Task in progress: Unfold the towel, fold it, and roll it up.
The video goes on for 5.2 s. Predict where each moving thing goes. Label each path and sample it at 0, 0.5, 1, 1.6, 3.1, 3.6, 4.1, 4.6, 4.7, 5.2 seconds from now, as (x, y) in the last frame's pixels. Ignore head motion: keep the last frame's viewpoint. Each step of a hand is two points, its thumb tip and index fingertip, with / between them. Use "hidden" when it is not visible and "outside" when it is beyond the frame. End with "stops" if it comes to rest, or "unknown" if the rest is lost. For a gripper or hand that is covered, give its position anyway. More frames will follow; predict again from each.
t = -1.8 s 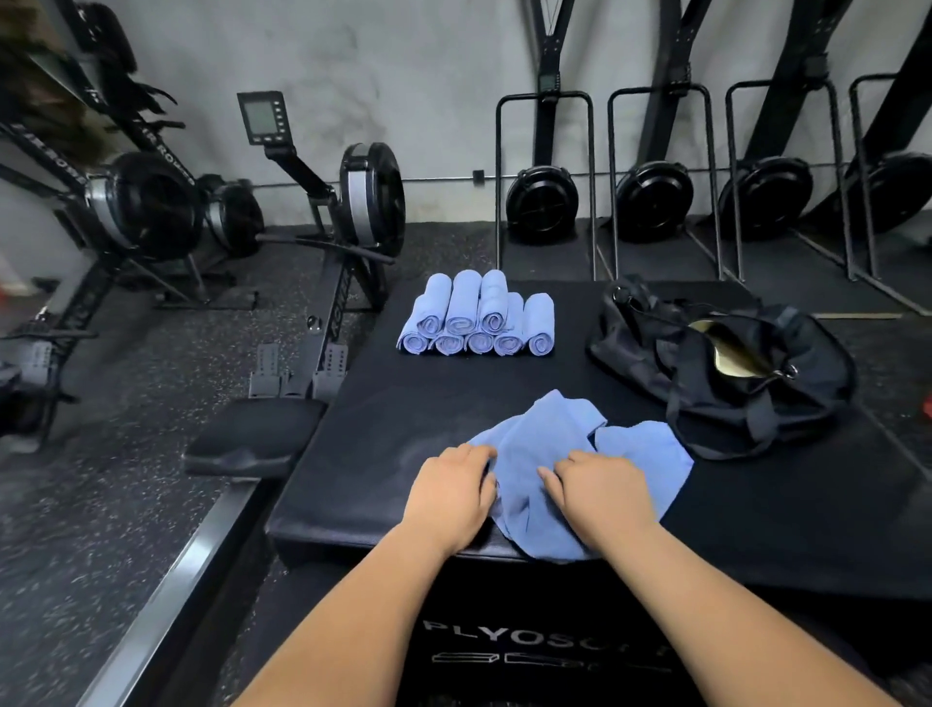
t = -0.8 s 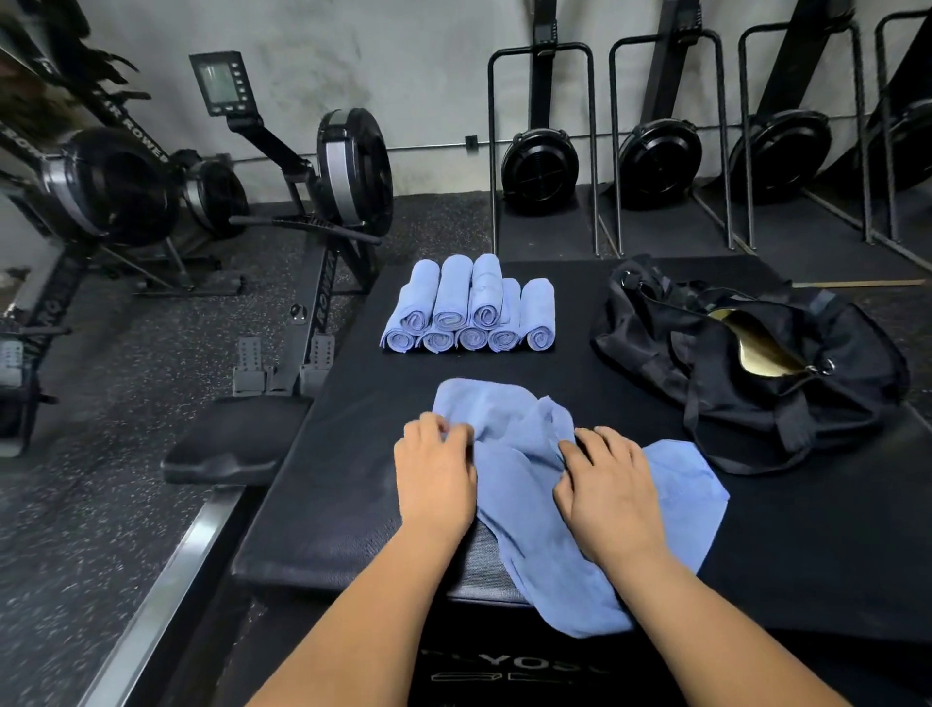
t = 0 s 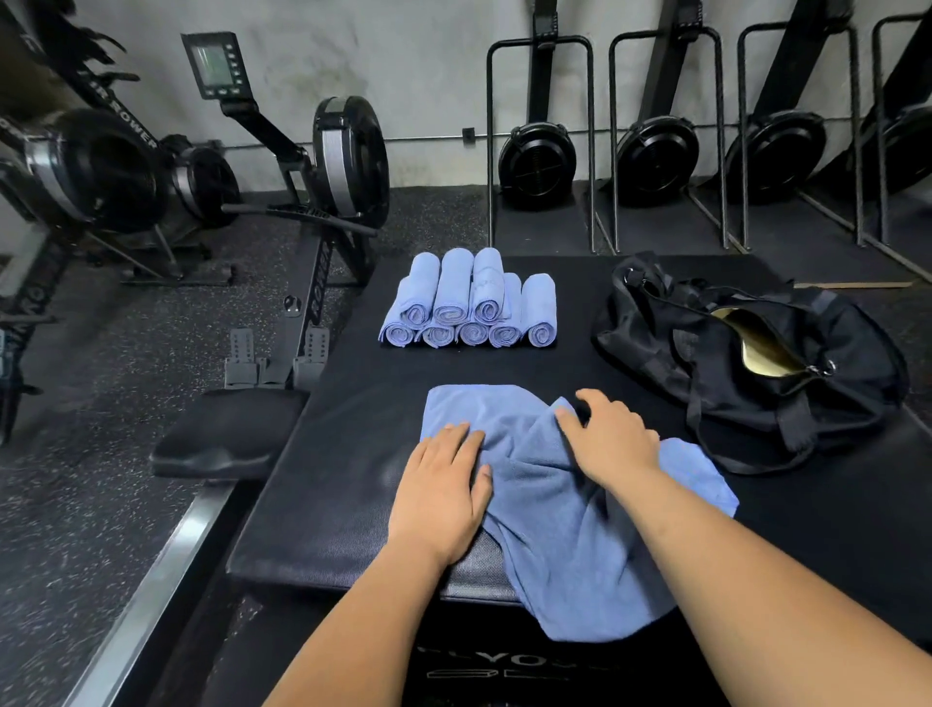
light blue Yoga Fitness towel: (561, 506) (558, 491) (554, 484) (554, 476) (551, 482) (548, 474) (530, 456) (530, 439) stops
left hand: (483, 465)/(478, 437) (485, 462)/(473, 434) (478, 465)/(466, 435) (508, 493)/(495, 453) (547, 602)/(536, 563) (484, 493)/(485, 489) (507, 544)/(509, 502) (501, 489)/(497, 477) (511, 491)/(504, 473) (503, 490)/(496, 489)
right hand: (565, 409)/(579, 402) (605, 422)/(603, 420) (533, 452)/(527, 418) (526, 457)/(549, 445) (580, 537)/(576, 519) (597, 510)/(607, 506) (565, 546)/(565, 513) (618, 479)/(596, 454) (602, 482)/(586, 467) (594, 480)/(606, 475)

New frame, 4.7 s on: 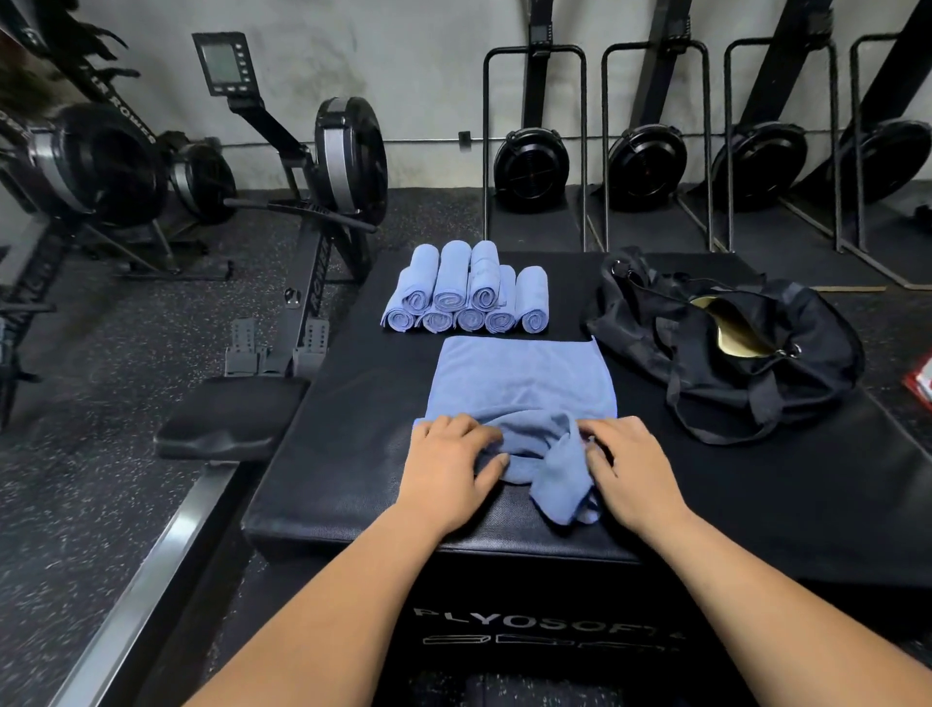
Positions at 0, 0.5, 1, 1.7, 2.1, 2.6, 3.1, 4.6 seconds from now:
light blue Yoga Fitness towel: (524, 413) (521, 413) (522, 408) (527, 407) (521, 405) (526, 408) (522, 408) (520, 459)
left hand: (506, 456)/(499, 441) (498, 456)/(492, 455) (521, 469)/(526, 441) (470, 430)/(467, 429) (556, 467)/(552, 458) (479, 441)/(482, 427) (491, 441)/(492, 426) (444, 404)/(438, 410)
right hand: (588, 448)/(573, 436) (581, 449)/(592, 445) (579, 457)/(575, 440) (599, 422)/(602, 439) (588, 444)/(591, 423) (599, 439)/(592, 418) (592, 440)/(592, 440) (627, 426)/(623, 429)

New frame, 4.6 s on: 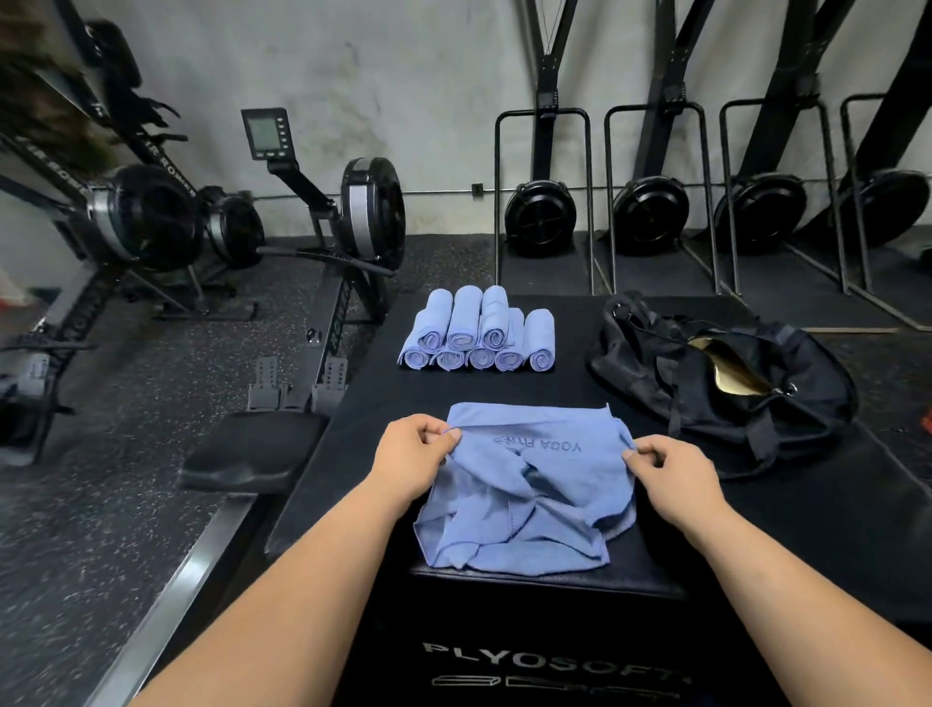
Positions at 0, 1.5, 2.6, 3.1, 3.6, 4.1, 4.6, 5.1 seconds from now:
light blue Yoga Fitness towel: (527, 488) (528, 496) (531, 479) (527, 423) (540, 374) (522, 417) (544, 392) (536, 357)
left hand: (456, 434)/(450, 440) (457, 406)/(457, 406) (451, 392)/(451, 396) (419, 317)/(419, 326) (395, 272)/(399, 276) (408, 264)/(399, 272) (426, 263)/(420, 272) (375, 240)/(371, 247)
right hand: (628, 457)/(625, 460) (610, 405)/(614, 404) (615, 389)/(622, 390) (646, 311)/(648, 311) (685, 254)/(686, 249) (688, 248)/(699, 255) (688, 273)/(704, 279) (714, 244)/(726, 252)

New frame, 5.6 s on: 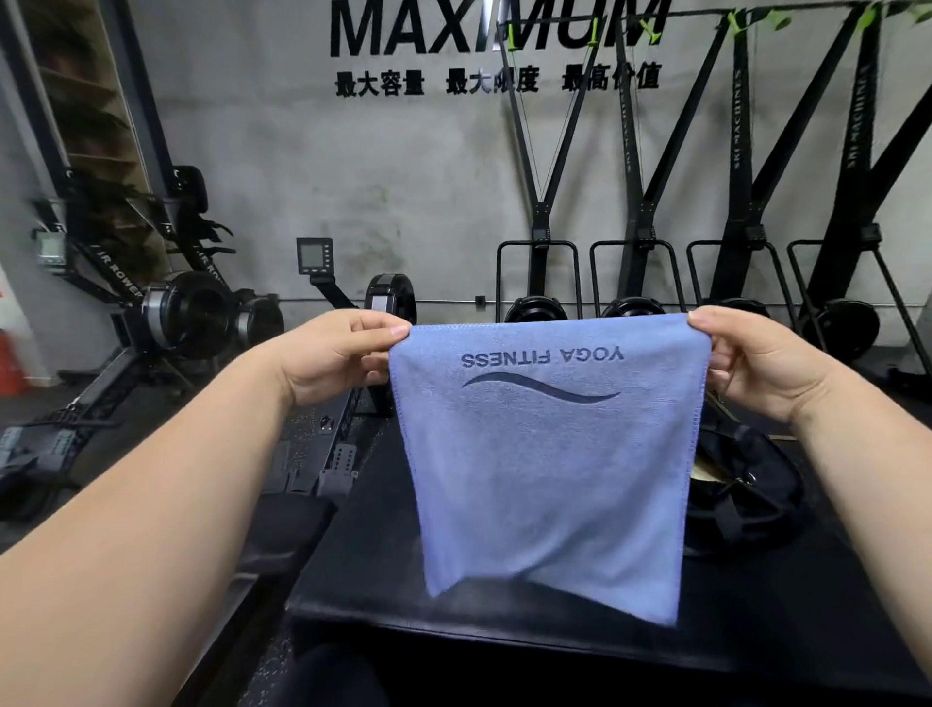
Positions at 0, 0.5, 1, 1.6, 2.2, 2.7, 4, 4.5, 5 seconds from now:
light blue Yoga Fitness towel: (550, 459) (523, 587) (521, 556) (524, 561) (521, 563) (521, 563) (521, 563) (523, 564) (529, 553)
left hand: (410, 335)/(410, 348) (429, 479)/(427, 489) (477, 476)/(461, 455) (496, 545)/(482, 517) (530, 597)/(519, 549) (531, 600)/(520, 551) (530, 623)/(530, 585) (479, 668)/(493, 625) (439, 618)/(446, 606)
right hand: (686, 322)/(698, 334) (612, 486)/(621, 496) (578, 471)/(587, 462) (549, 541)/(564, 518) (620, 620)/(625, 616) (632, 670)/(632, 646) (619, 670)/(620, 638) (624, 659)/(615, 634) (646, 636)/(637, 624)

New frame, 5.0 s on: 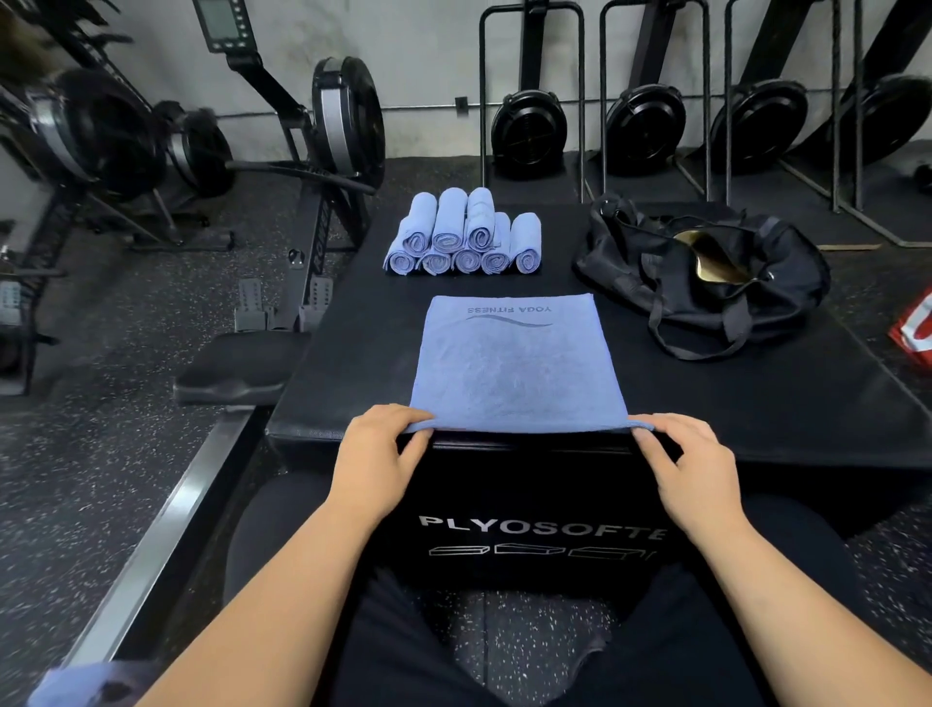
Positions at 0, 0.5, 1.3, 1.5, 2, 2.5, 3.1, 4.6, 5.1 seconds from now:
light blue Yoga Fitness towel: (518, 366) (522, 385) (520, 369) stops
left hand: (424, 431)/(430, 421) (409, 418)/(408, 432) (409, 340)/(424, 335) (427, 331)/(438, 314) (431, 357)/(428, 328) (446, 352)/(438, 320) (476, 359)/(447, 324) (463, 362)/(450, 334) (488, 400)/(486, 357)
right hand: (640, 434)/(631, 424) (651, 421)/(652, 420) (631, 338)/(616, 332) (616, 332)/(602, 312) (607, 347)/(599, 316) (596, 347)/(599, 319) (555, 350)/(568, 321) (494, 369)/(499, 336) (515, 383)/(516, 349)

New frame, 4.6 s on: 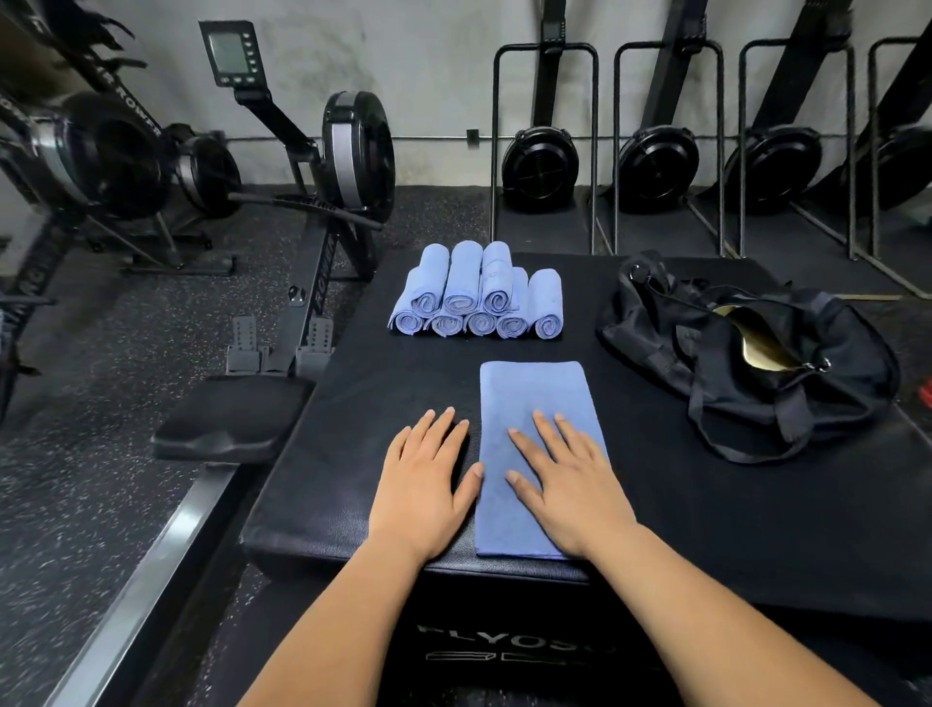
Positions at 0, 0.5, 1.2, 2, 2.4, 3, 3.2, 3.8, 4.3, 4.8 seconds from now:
left hand: (477, 462)/(462, 422) (507, 513)/(504, 454) (500, 596)/(502, 541) (482, 560)/(484, 549) (483, 552)/(484, 550) (475, 556)/(490, 547) (482, 561)/(487, 538) (479, 542)/(481, 550) (481, 540)/(491, 535) (487, 547)/(487, 520)
right hand: (514, 471)/(519, 425) (539, 495)/(539, 444) (621, 599)/(614, 542) (623, 571)/(622, 564) (618, 562)/(622, 557) (627, 569)/(622, 547) (624, 570)/(621, 544) (625, 551)/(625, 556) (624, 549)/(622, 542) (617, 564)/(615, 531)

